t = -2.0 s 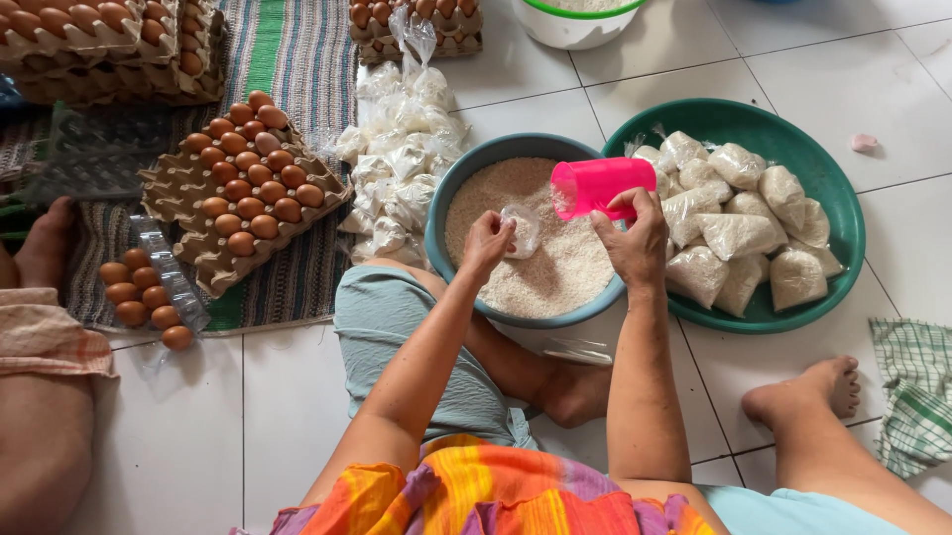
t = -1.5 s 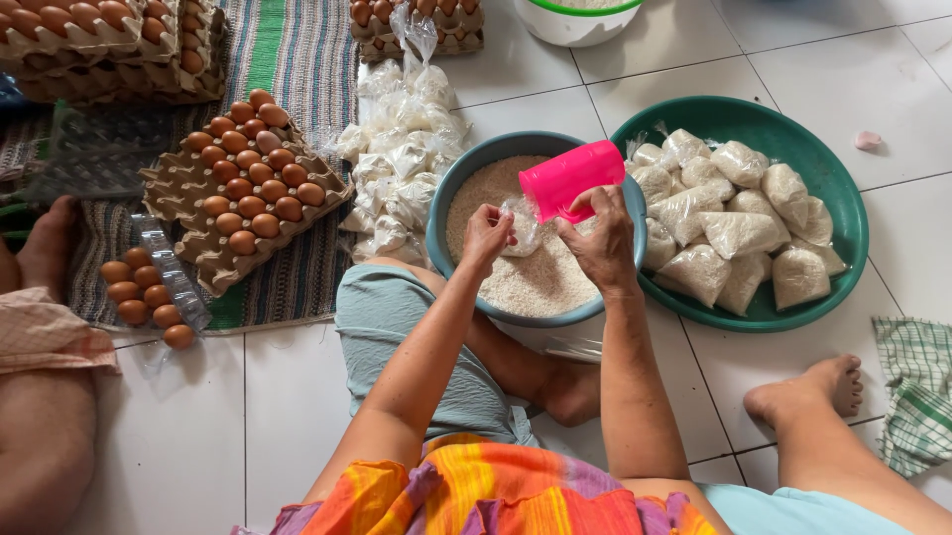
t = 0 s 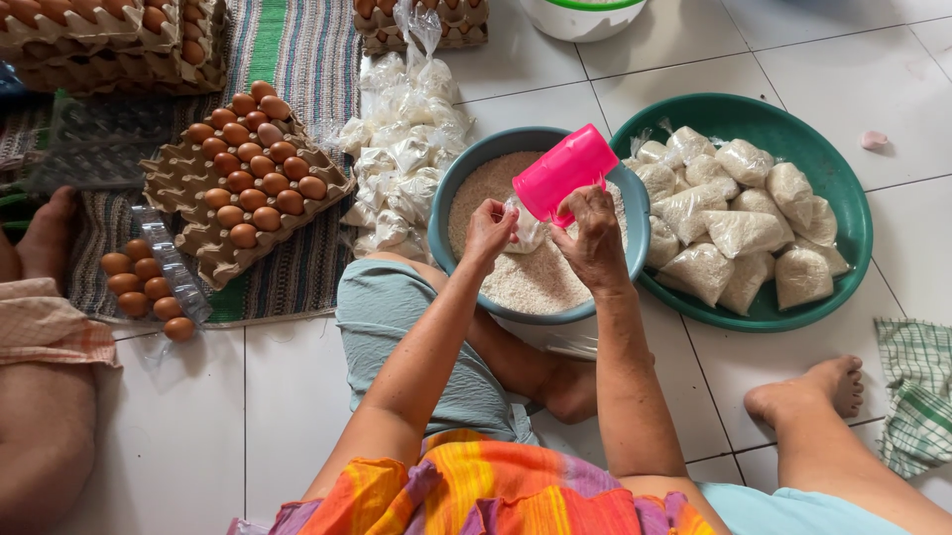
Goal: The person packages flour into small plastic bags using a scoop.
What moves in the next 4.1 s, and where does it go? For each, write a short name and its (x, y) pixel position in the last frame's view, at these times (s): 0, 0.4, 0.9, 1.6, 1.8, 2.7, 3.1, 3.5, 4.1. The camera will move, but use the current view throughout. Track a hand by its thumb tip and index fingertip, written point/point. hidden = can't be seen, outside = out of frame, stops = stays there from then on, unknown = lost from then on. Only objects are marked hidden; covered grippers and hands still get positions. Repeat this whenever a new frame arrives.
pink plastic scoop cup: (565, 174) (607, 167) (644, 172) (587, 228) (552, 260) (579, 243) (548, 264) (586, 247) (592, 240)
left hand: (518, 208)/(515, 214) (531, 221)/(515, 200) (546, 191)/(540, 193) (524, 195)/(521, 181) (543, 218)/(529, 203) (519, 200)/(515, 206) (520, 188)/(516, 174) (539, 210)/(538, 207) (534, 197)/(527, 197)
right hand: (549, 226)/(560, 216) (583, 210)/(598, 205) (616, 204)/(638, 203) (576, 258)/(586, 246) (552, 289)/(559, 273) (584, 266)/(597, 251) (549, 288)/(558, 274) (588, 268)/(599, 253) (597, 262)/(606, 248)

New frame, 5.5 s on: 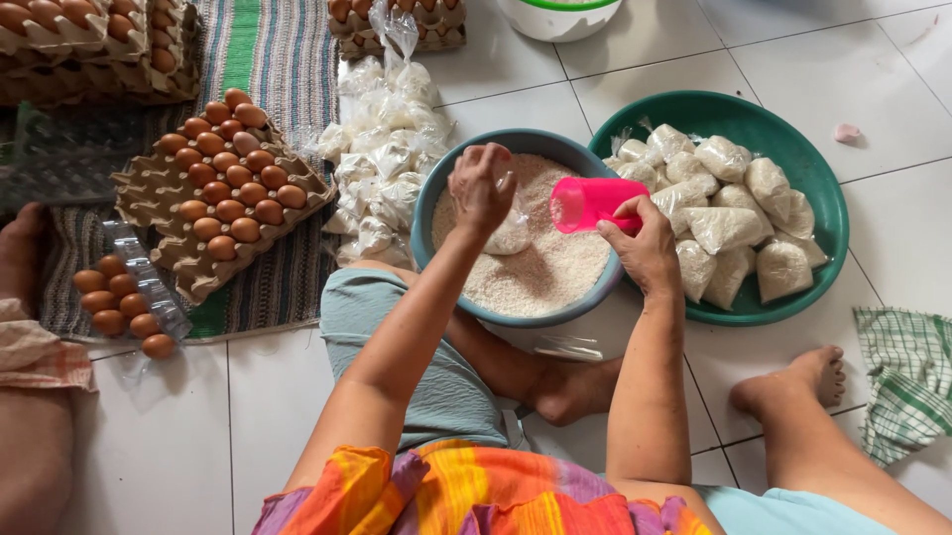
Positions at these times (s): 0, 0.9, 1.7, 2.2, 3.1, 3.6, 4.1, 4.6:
pink plastic scoop cup: (598, 205) (597, 209) (594, 180) (569, 161) (553, 163) (554, 180) (552, 211) (551, 210)
small clear plastic bag of grain: (509, 224) (512, 225) (508, 226) (509, 223) (508, 226) (505, 227) (503, 228) (515, 253)
left hand: (511, 175)/(506, 160) (507, 221)/(510, 201) (515, 193)/(508, 176) (497, 206)/(510, 187) (498, 205)/(506, 187) (493, 199)/(505, 184) (499, 201)/(518, 181) (511, 225)/(526, 203)
right hand: (598, 223)/(616, 215) (597, 224)/(614, 218) (585, 205)/(606, 201) (552, 201)/(570, 195) (537, 213)/(551, 205) (565, 199)/(580, 200) (587, 214)/(602, 213) (519, 234)/(527, 206)

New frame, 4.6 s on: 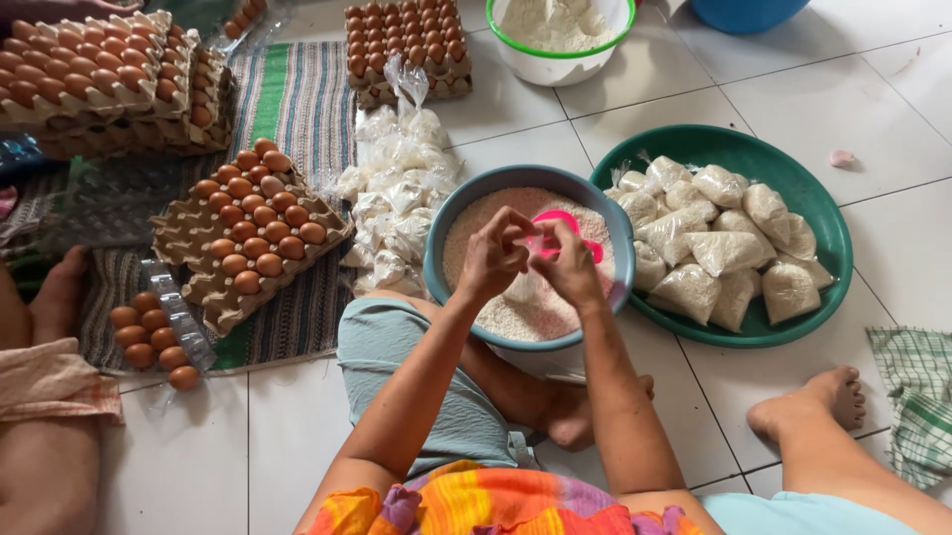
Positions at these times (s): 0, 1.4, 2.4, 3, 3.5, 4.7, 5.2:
small clear plastic bag of grain: (521, 278) (525, 290) (528, 293) (518, 308) (526, 315) (531, 309) (521, 310)
left hand: (516, 251)/(530, 230) (526, 249)/(530, 242) (531, 314)/(535, 258) (534, 258)/(532, 262) (539, 296)/(532, 287) (537, 290)/(541, 287) (525, 286)/(530, 297)
right hand: (524, 260)/(531, 234) (530, 252)/(550, 238) (530, 264)/(535, 271) (530, 290)/(527, 289) (513, 275)/(516, 268) (519, 267)/(517, 258) (518, 275)/(543, 224)

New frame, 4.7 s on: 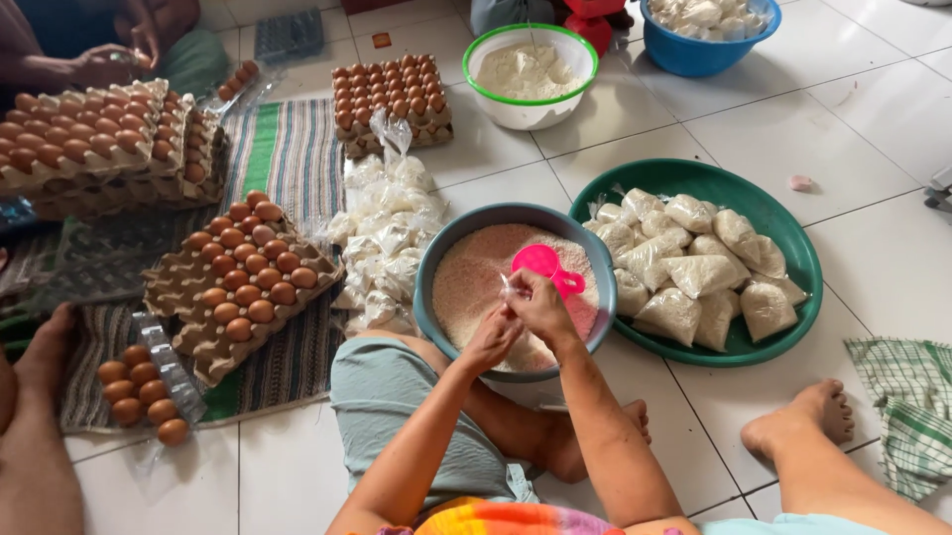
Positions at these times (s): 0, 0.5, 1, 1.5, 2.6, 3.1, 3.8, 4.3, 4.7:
left hand: (524, 321)/(528, 318) (511, 317)/(517, 327) (516, 329)/(516, 307) (514, 326)/(513, 324) (514, 323)/(513, 338) (510, 328)/(514, 340) (512, 327)/(507, 343) (515, 328)/(516, 327) (513, 328)/(514, 335)
right hand: (504, 299)/(502, 291) (504, 306)/(524, 257) (521, 270)/(522, 269) (495, 315)/(496, 308) (545, 266)/(551, 267) (505, 329)/(501, 323) (521, 321)/(519, 289) (526, 275)/(530, 278) (510, 304)/(500, 275)

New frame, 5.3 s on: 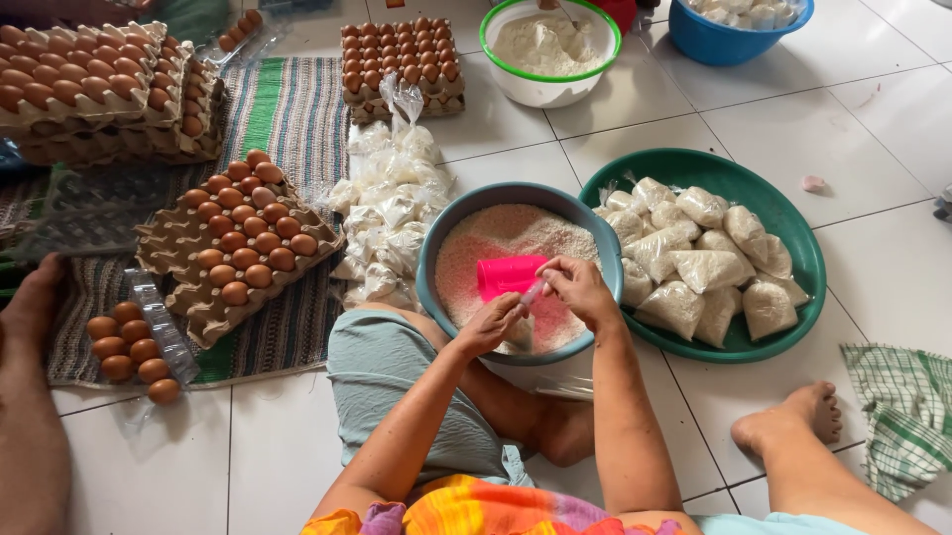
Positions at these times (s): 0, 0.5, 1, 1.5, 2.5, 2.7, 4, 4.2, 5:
right hand: (545, 272)/(535, 271) (520, 296)/(505, 258) (534, 284)/(516, 281) (523, 283)/(507, 246) (508, 278)/(514, 244) (508, 301)/(494, 264) (536, 261)/(528, 251) (519, 262)/(525, 236) (520, 281)/(507, 278)

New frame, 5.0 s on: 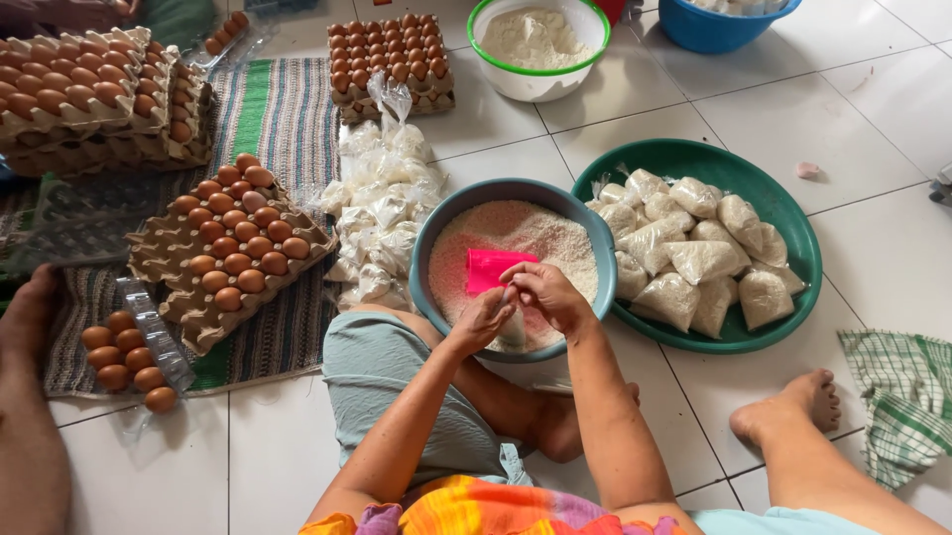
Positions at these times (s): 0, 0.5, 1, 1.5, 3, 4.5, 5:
small clear plastic bag of grain: (509, 327) (510, 332) (509, 330) (518, 330) (584, 278) (522, 330) (518, 326)
left hand: (516, 307)/(511, 307) (504, 301)/(508, 309) (510, 302)/(508, 310) (520, 317)/(514, 316) (549, 236)/(549, 235) (514, 299)/(514, 294) (519, 296)/(520, 290)
right hand: (513, 278)/(500, 275) (487, 284)/(498, 238) (516, 304)/(512, 296) (528, 295)/(542, 314) (540, 272)/(543, 253) (514, 308)/(509, 291) (519, 295)/(524, 271)

